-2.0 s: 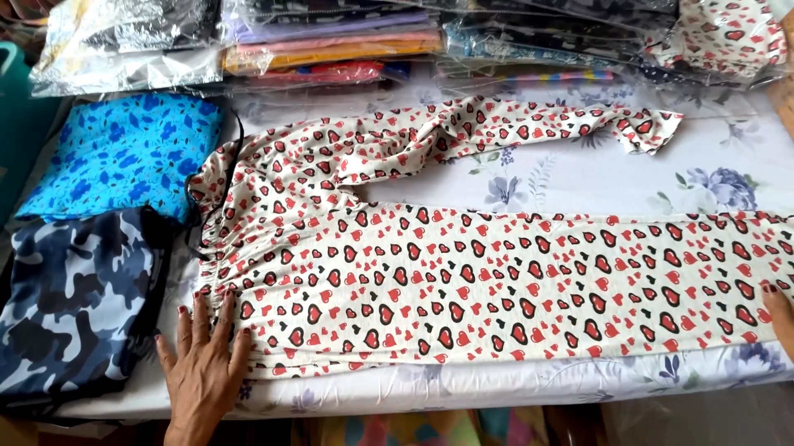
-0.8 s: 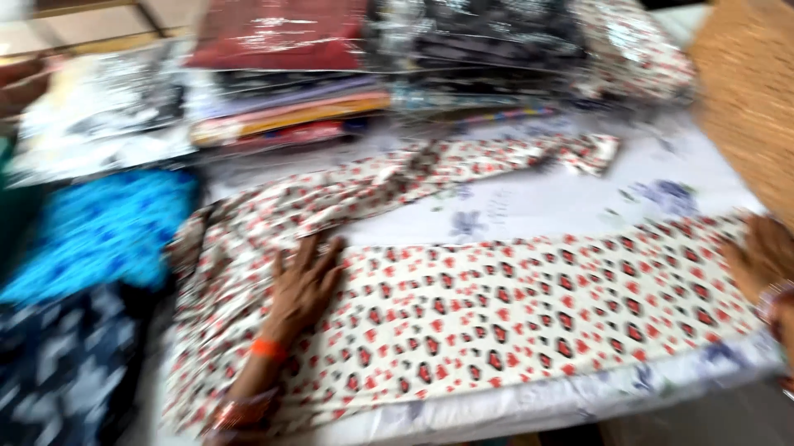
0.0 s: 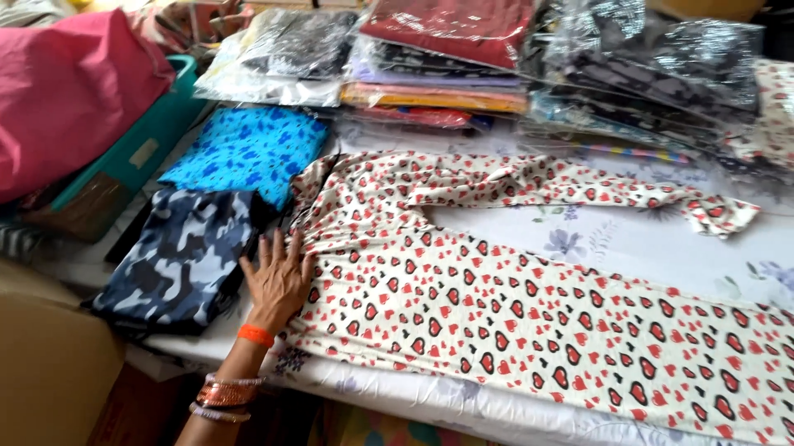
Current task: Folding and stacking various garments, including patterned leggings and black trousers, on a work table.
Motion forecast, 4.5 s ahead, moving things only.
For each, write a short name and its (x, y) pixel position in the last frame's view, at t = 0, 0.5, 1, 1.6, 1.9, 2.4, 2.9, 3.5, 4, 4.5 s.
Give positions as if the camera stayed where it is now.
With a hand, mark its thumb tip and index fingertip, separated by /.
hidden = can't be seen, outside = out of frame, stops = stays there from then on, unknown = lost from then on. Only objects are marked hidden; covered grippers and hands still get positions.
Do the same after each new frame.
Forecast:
white heart-print leggings: (496, 310) (521, 317) (538, 328) (530, 315) (525, 309) (532, 295) (520, 313) (525, 325) (526, 320) (564, 333)
left hand: (311, 260)/(295, 232) (352, 186)/(351, 160) (331, 180)/(331, 170) (298, 203)/(293, 211) (311, 202)/(300, 186) (299, 193)/(285, 182) unknown

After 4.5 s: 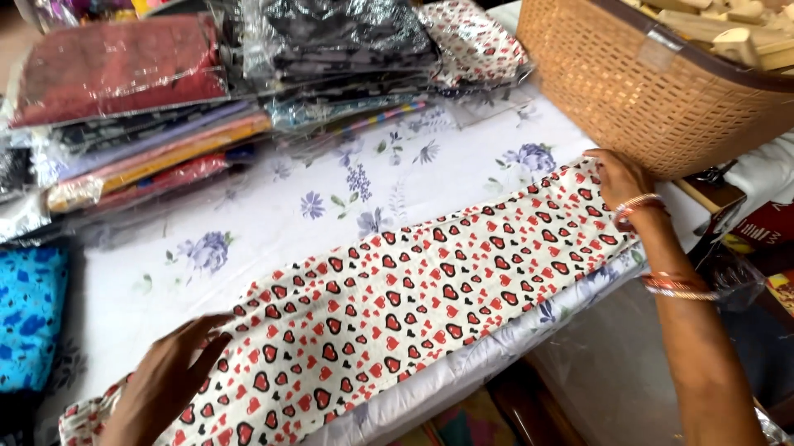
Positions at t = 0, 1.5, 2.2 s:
white heart-print leggings: (385, 304) (352, 317) (352, 317)
left hand: (230, 343)/(230, 320) (271, 311)/(255, 277) (346, 419)/(329, 359)
right hand: (601, 172)/(588, 156) (562, 190)/(556, 174) (568, 186)/(584, 156)

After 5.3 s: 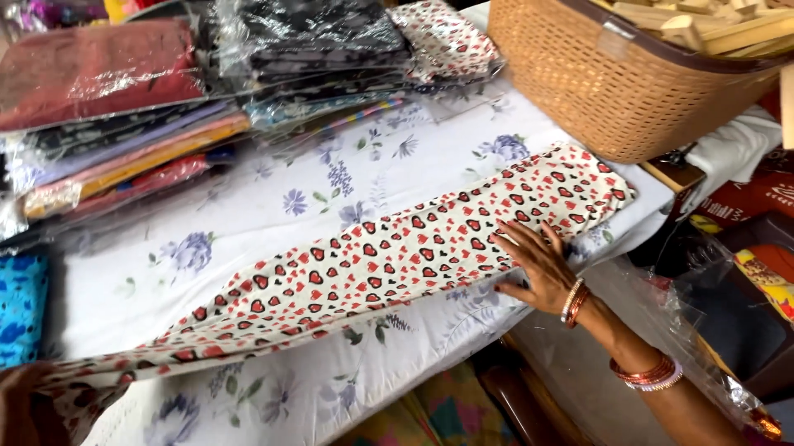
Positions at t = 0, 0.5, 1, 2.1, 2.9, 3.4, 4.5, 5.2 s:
white heart-print leggings: hidden (352, 267) (342, 315) (354, 288) (348, 297) (349, 289) (361, 274) (350, 299)
right hand: (498, 285)/(498, 232) (594, 184)/(592, 172) (590, 143)/(597, 140) (541, 158)/(534, 147) (544, 144)/(543, 131) (542, 150)/(538, 132) (573, 174)/(578, 167) (451, 212)/(443, 186)

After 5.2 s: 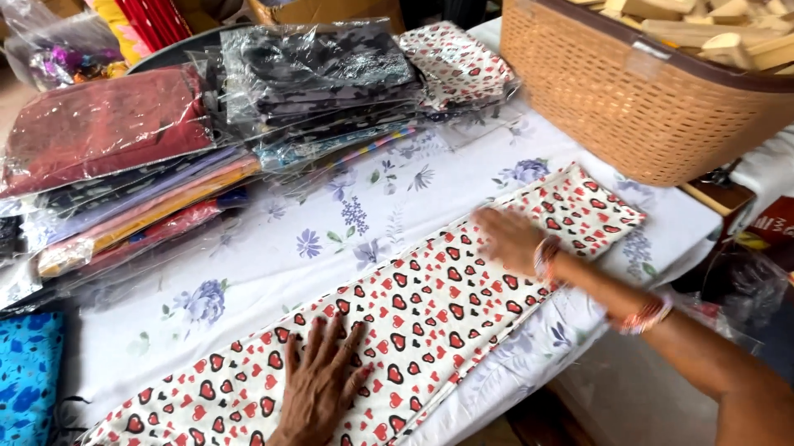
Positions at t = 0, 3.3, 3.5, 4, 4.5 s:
white heart-print leggings: (378, 322) (378, 322) (378, 322) (378, 322) (385, 350)
left hand: (365, 364)/(351, 319) outside (326, 395)/(300, 359) (175, 368)/(165, 336) (129, 413)/(130, 391)
right hand: (486, 252)/(477, 223) (567, 225)/(574, 189) (443, 322)/(435, 271) (522, 200)/(525, 177) (553, 191)/(550, 169)

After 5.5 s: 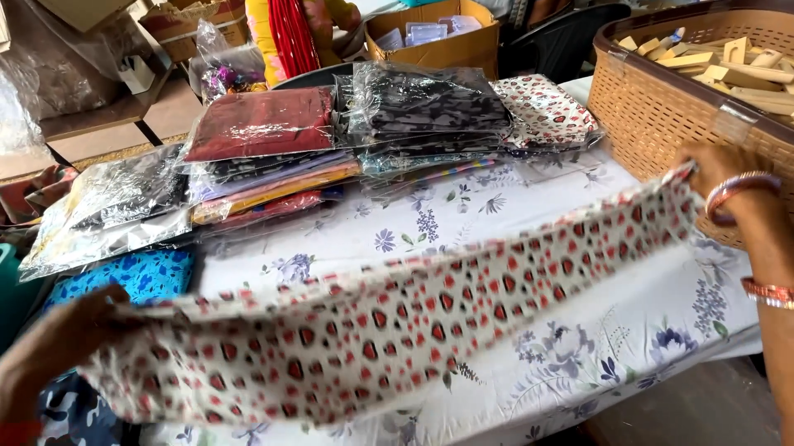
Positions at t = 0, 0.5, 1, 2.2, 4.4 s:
white heart-print leggings: (397, 328) (379, 227) (413, 306) (413, 309) (421, 316)
left hand: (129, 327)/(128, 308) (133, 249)/(131, 246) (167, 437)/(181, 406) (377, 328)/(381, 296) (320, 291)/(305, 283)
right hand: (690, 181)/(674, 177) (626, 144)/(632, 135) (673, 261)/(657, 247) (461, 313)/(455, 275) (555, 247)/(550, 226)

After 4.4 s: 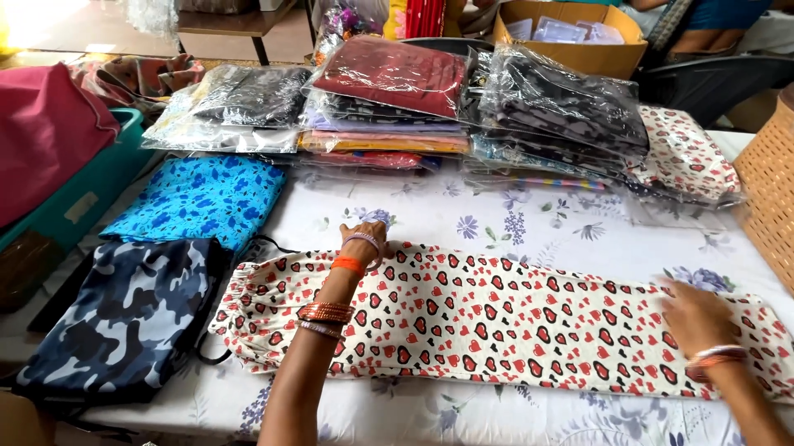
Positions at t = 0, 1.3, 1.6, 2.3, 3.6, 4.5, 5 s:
white heart-print leggings: (484, 320) (480, 320) (484, 327) (483, 324) (484, 329) (479, 337) (479, 337)
left hand: (393, 257)/(380, 244) (390, 253)/(380, 253) (386, 249)/(383, 244) (384, 251)/(380, 247) (417, 288)/(405, 252) (438, 298)/(420, 255) (391, 284)/(383, 250)
right hand: (660, 304)/(664, 280) (430, 358)/(414, 326) (400, 392)/(377, 349) (379, 438)/(347, 395) (400, 313)/(396, 273) (443, 304)/(442, 263) (436, 297)/(441, 261)

